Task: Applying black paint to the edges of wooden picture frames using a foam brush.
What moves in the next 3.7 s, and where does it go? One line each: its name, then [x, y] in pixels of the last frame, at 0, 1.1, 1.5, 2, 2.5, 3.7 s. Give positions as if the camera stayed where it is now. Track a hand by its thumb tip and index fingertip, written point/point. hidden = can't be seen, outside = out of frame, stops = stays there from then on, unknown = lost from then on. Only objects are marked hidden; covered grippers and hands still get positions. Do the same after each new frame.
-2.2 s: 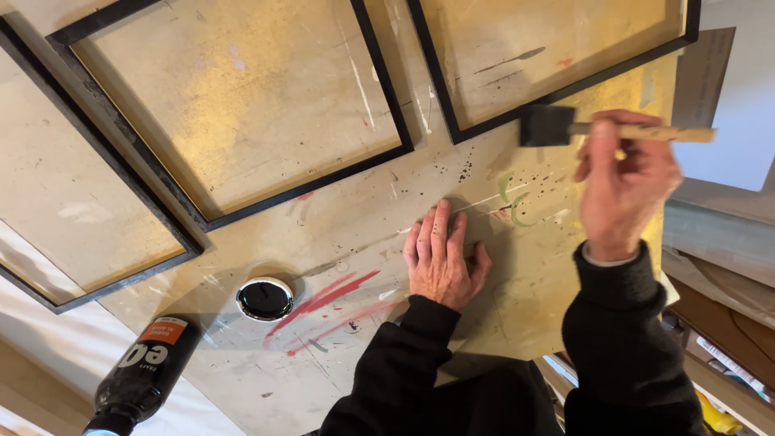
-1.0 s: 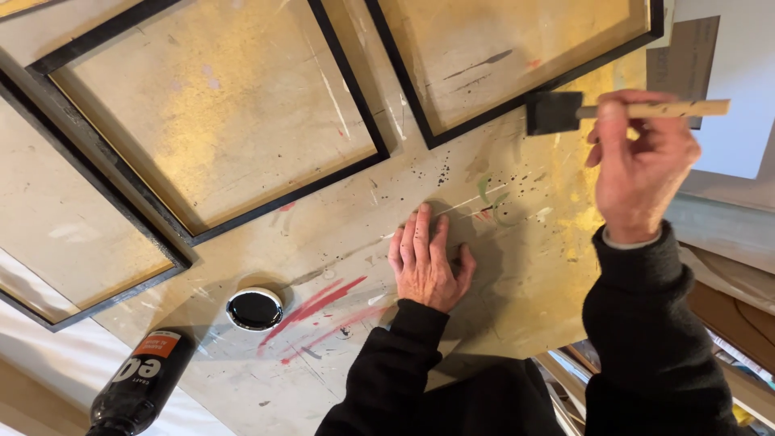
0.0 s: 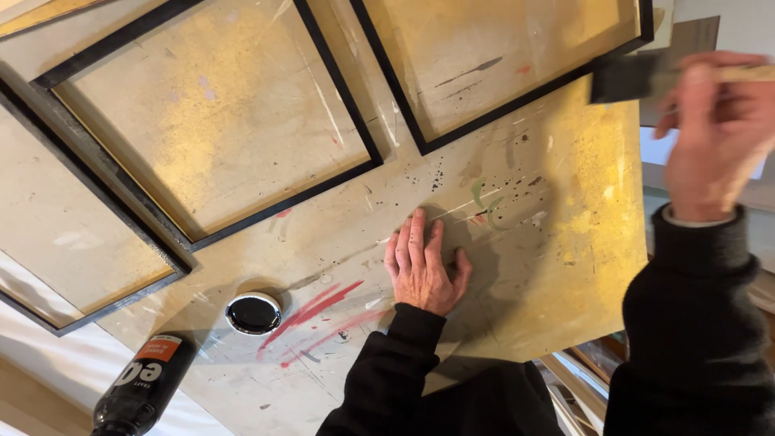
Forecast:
black foam brush with wooden handle: [678, 75] [691, 68] [768, 38] [643, 106] [639, 111] [644, 95]
right hand: [697, 74]/[682, 77] [725, 56]/[704, 64] [764, 106]/[755, 87] [639, 126]/[647, 110] [631, 121]/[636, 109] [629, 119]/[633, 100]

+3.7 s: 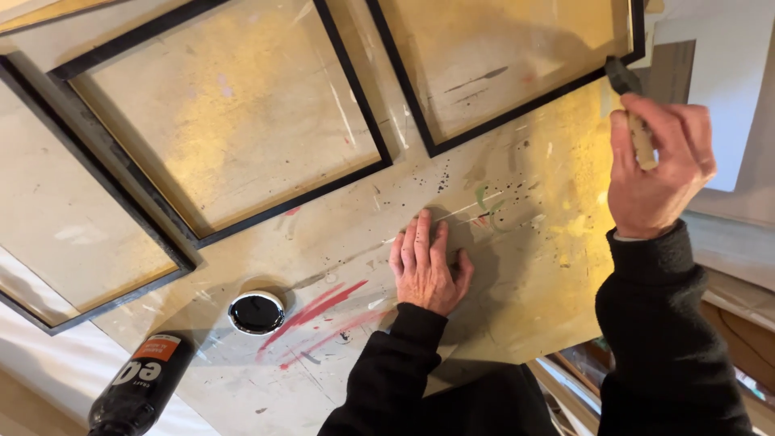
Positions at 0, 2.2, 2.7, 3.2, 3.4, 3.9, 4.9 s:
black foam brush with wooden handle: [633, 109] hidden hidden hidden [298, 349] [208, 123] [245, 96]
black picture frame with bare wood back: hidden [295, 423] [317, 425] outside outside outside outside
left hand: [461, 251]/[439, 222] outside outside outside outside outside outside

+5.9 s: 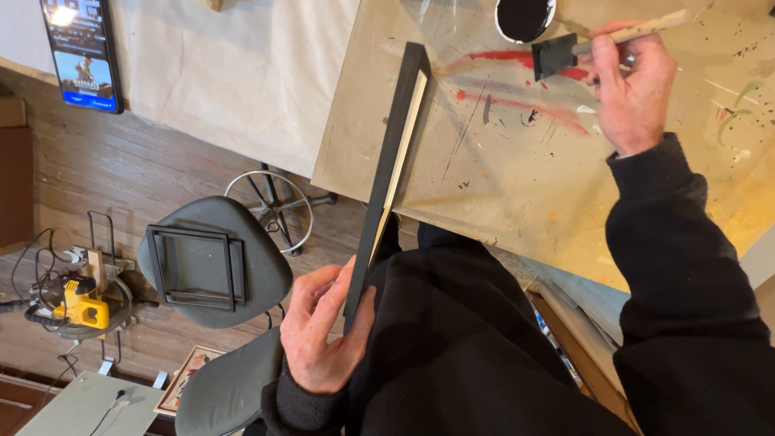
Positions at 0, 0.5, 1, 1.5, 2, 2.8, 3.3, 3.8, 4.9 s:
black foam brush with wooden handle: [596, 44] [472, 142] [414, 200] [390, 207] [391, 189] [415, 148] [410, 131] [403, 164] [432, 170]
black picture frame with bare wood back: [390, 184] [375, 174] [376, 210] [378, 207] [378, 205] [381, 195] [380, 190] [380, 194] [386, 215]
left hand: [368, 293]/[353, 261] [360, 296]/[344, 280] [354, 307]/[338, 297] [352, 308]/[339, 294] [349, 306]/[338, 291] [351, 302]/[340, 285] [350, 303]/[342, 285] [348, 301]/[343, 285] [348, 306]/[349, 297]
right hand: [604, 42]/[601, 41] [473, 148]/[472, 143] [411, 200]/[416, 191] [401, 202]/[399, 193] [402, 185]/[400, 176] [419, 158]/[412, 145] [414, 154]/[402, 133] [420, 178]/[406, 158] [428, 177]/[428, 172]

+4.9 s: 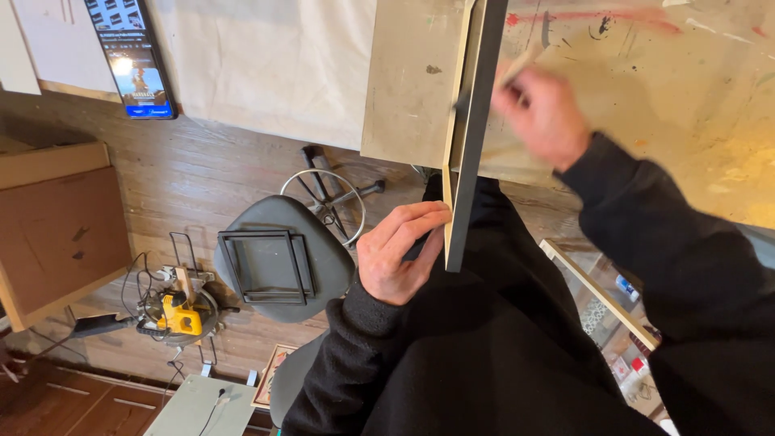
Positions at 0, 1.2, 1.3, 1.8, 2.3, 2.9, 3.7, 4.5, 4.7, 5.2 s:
black foam brush with wooden handle: [499, 82] [504, 149] [493, 154] [473, 142] [486, 99] [509, 25] [478, 19] [476, 36] [479, 132] [474, 161]
black picture frame with bare wood back: [467, 119] [456, 154] [455, 156] [457, 157] [458, 143] [455, 114] [458, 86] [452, 99] [449, 96] [446, 102]
left hand: [442, 227]/[444, 211] [464, 74]/[460, 57] [462, 70]/[460, 50] [467, 73]/[468, 58] [468, 69]/[462, 48] [467, 61]/[467, 25] [464, 54]/[463, 17] [459, 58]/[458, 17] stops
right hand: [496, 92]/[494, 88] [498, 155]/[499, 150] [479, 161]/[483, 155] [464, 159]/[478, 154] [480, 107]/[487, 100] [514, 29]/[523, 29] [490, 56]/[491, 43] [487, 75]/[485, 62] [487, 120]/[481, 110] [487, 156]/[470, 149]

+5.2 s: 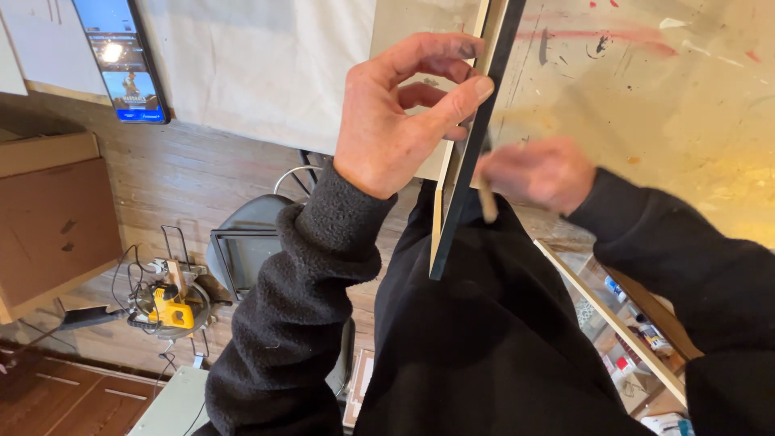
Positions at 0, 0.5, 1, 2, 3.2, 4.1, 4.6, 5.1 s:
black foam brush with wooden handle: [486, 179] [495, 224] [578, 77] [529, 41] [493, 119] [490, 117] [485, 109] [468, 50]
black picture frame with bare wood back: [467, 128] [461, 138] [470, 139] [455, 114] [458, 127] [466, 117] [458, 115] [456, 114]
left hand: [482, 88]/[479, 50] [478, 95]/[474, 54] [481, 95]/[473, 79] [424, 221]/[426, 209] [441, 175]/[448, 132] [453, 169]/[451, 113] [445, 166]/[444, 113] [444, 166]/[443, 113]
right hand: [499, 174]/[482, 167] [509, 214]/[498, 210] [507, 77]/[592, 12] [489, 28]/outside [485, 123]/[493, 109] [468, 133]/[476, 120] [489, 105]/[491, 92] [475, 88]/[476, 77]

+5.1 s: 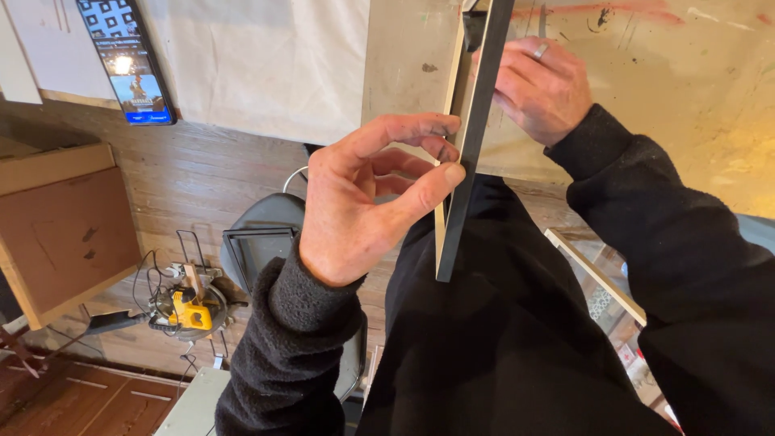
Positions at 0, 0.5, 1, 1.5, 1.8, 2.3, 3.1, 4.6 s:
black foam brush with wooden handle: [477, 51] [481, 67] [483, 65] [485, 75] [477, 184] [468, 154] [551, 100] [493, 100]
black picture frame with bare wood back: [464, 127] [469, 127] [472, 127] [472, 131] [464, 131] [428, 133] [421, 142] [447, 136]
left hand: [452, 179]/[451, 126] [457, 179]/[453, 126] [457, 178]/[454, 125] [458, 179]/[457, 127] [453, 180]/[450, 129] [438, 189]/[434, 143] [430, 192]/[424, 147] [436, 181]/[434, 133]
right hand: [485, 89]/[486, 79] [489, 99]/[484, 85] [495, 94]/[492, 83] [497, 110]/[493, 99] [493, 172]/[479, 164] [491, 180]/[470, 167] [525, 113]/[532, 103] [481, 93]/[489, 89]

